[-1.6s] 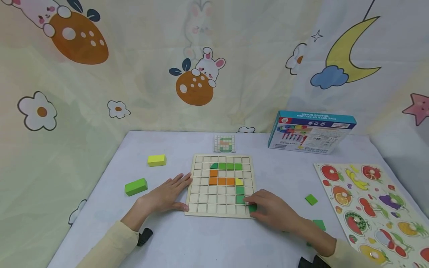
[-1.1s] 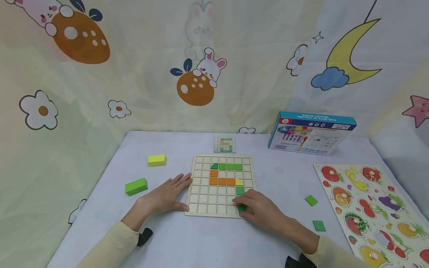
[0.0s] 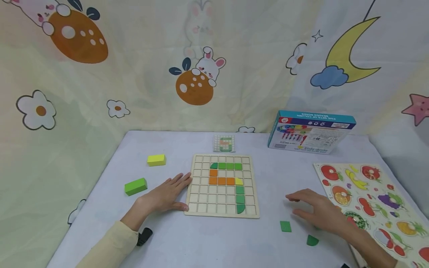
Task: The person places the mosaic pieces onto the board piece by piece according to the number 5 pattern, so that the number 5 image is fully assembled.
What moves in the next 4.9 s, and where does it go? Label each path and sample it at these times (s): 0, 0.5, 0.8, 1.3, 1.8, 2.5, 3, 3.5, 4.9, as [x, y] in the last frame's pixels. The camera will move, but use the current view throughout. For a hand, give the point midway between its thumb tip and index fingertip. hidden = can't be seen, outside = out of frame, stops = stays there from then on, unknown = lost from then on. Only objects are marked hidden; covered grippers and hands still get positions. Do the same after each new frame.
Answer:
green square tile: [319, 224] [320, 225] [300, 215] [236, 211] [232, 210] stops
green square tile: [286, 226] [286, 226] [286, 226] [286, 226] [286, 226] [286, 226] [286, 226] [286, 226] [221, 207]
right hand: [291, 207] [315, 227] [296, 215] [233, 213] [228, 212] [228, 211] [244, 200] [285, 225] [221, 210]

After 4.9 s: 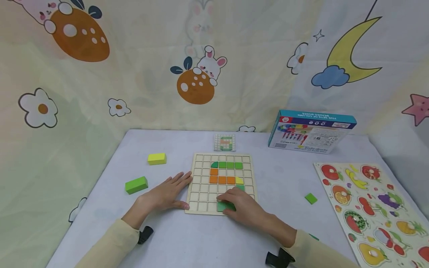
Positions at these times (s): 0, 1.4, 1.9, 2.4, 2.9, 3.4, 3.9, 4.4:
green quarter-circle tile: [314, 237] [311, 237] [265, 211] [216, 204] [213, 205] stops
right hand: [221, 208] [308, 238] [265, 211] [214, 205] [211, 208] [215, 207] [279, 192] [308, 196]

